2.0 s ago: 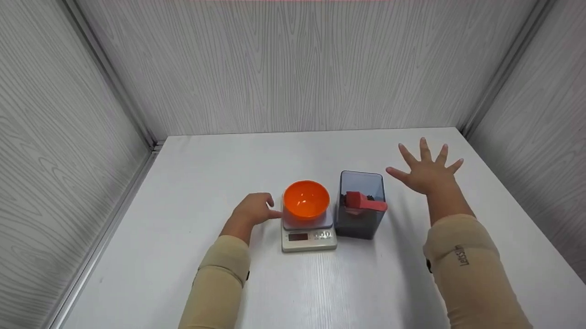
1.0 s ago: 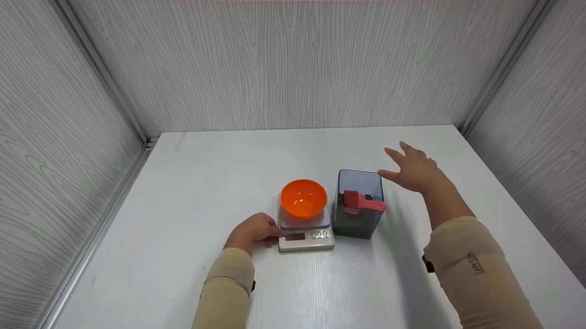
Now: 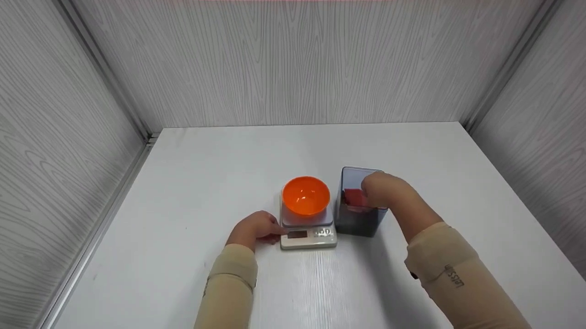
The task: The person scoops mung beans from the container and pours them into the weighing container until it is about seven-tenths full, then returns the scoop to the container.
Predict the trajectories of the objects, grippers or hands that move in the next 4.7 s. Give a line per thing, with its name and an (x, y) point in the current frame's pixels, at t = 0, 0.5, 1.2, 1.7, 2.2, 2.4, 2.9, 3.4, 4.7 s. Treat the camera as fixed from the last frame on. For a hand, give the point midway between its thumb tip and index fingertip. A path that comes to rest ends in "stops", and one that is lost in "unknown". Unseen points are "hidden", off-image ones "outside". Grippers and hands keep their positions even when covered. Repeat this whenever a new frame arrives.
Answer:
right hand: (366, 196) (375, 185) (374, 193) (364, 198) (363, 200) (366, 198) (370, 194) (369, 196) (365, 193)

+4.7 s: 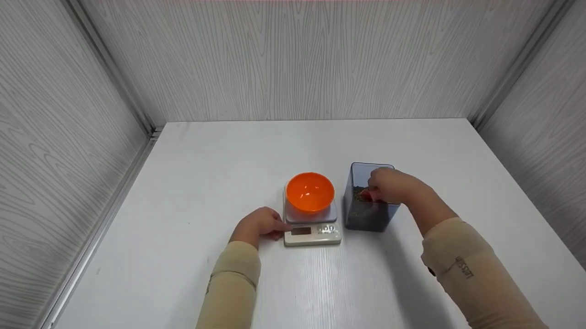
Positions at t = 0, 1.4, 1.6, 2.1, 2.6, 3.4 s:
red plastic scoop: (368, 195) (382, 187) (383, 186) (383, 183) (383, 178) (346, 173)
right hand: (370, 190) (396, 181) (397, 182) (395, 185) (396, 177) (359, 171)

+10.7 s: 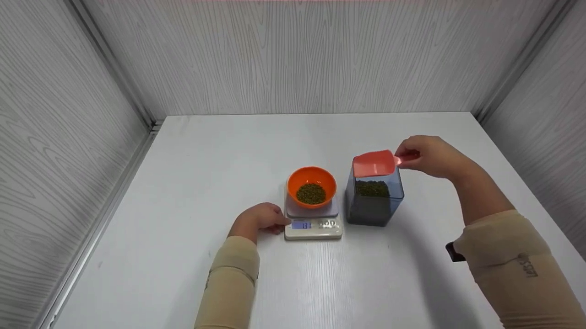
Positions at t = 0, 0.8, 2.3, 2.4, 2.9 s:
red plastic scoop: (377, 164) (373, 187) (368, 196) stops
right hand: (394, 158) (383, 176) (370, 190) stops

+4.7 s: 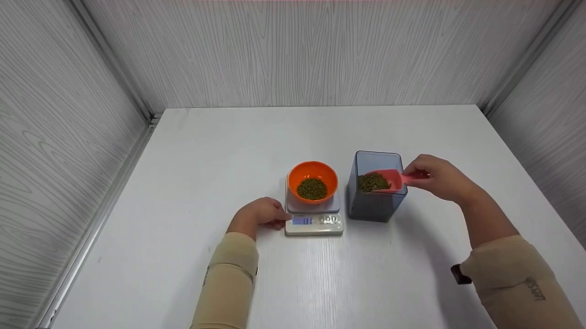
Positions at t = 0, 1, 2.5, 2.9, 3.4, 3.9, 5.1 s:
red plastic scoop: (384, 181) (386, 170) (352, 165) (351, 165) (349, 164) (348, 162) (338, 160)
right hand: (399, 175) (400, 173) (368, 160) (367, 159) (364, 157) (363, 155) (353, 154)

